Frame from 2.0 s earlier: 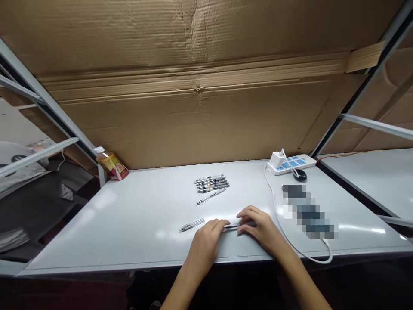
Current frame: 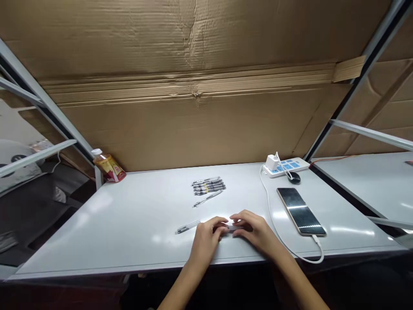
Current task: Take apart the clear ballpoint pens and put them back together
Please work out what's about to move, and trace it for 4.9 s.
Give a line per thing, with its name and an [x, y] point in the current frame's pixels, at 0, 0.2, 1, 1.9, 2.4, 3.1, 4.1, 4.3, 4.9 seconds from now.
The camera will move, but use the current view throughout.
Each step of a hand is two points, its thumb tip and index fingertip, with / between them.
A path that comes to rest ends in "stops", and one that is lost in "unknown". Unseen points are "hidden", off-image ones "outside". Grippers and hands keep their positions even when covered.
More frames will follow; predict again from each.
clear ballpoint pen barrel: [188, 227] [188, 227] [188, 227] [211, 228] [216, 234] [218, 229] [219, 231] stops
left hand: [223, 227]/[231, 227] [224, 226]/[231, 228] [220, 225]/[222, 219] [208, 227]/[214, 230] [216, 235]/[222, 234] [208, 232]/[214, 231] [210, 235]/[215, 232] [209, 235]/[215, 234] [210, 237]/[215, 235]
right hand: [234, 231]/[230, 223] [234, 229]/[231, 224] [233, 230]/[229, 232] [232, 228]/[228, 230] [225, 237]/[220, 229] [227, 229]/[227, 226] [227, 232]/[227, 228] [228, 231]/[227, 231] [226, 234]/[224, 235]

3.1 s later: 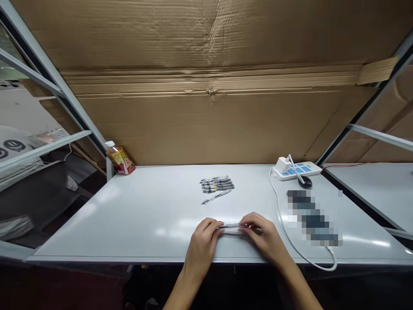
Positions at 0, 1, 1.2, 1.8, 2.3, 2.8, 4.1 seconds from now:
clear ballpoint pen barrel: [216, 196] [216, 196] [216, 196] [216, 196] [216, 196] [216, 196] [217, 232]
left hand: [220, 228]/[227, 228] [222, 231]/[227, 228] [222, 231]/[227, 231] [223, 233]/[228, 232] [219, 232]/[226, 232] [219, 232]/[225, 234] [202, 232]/[210, 230]
right hand: [240, 226]/[239, 224] [240, 230]/[239, 226] [241, 229]/[239, 228] [239, 231]/[236, 232] [236, 234]/[232, 228] [234, 229]/[233, 238] [232, 231]/[230, 238]

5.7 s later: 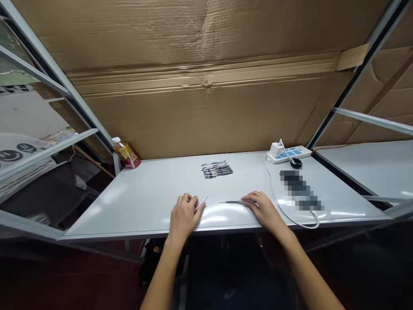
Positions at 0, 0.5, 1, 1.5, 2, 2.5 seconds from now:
thin black ink refill: [233, 202] [231, 200] [226, 199] stops
left hand: [201, 203]/[198, 207] [228, 214]/[230, 200] [227, 212]/[226, 199] [227, 212]/[227, 197] [192, 196]/[188, 182] [215, 208]/[222, 200]
right hand: [245, 201]/[241, 203] [244, 201]/[238, 201] [248, 196]/[246, 196] [242, 196]/[240, 199] [251, 192]/[244, 192] [244, 197]/[242, 201]

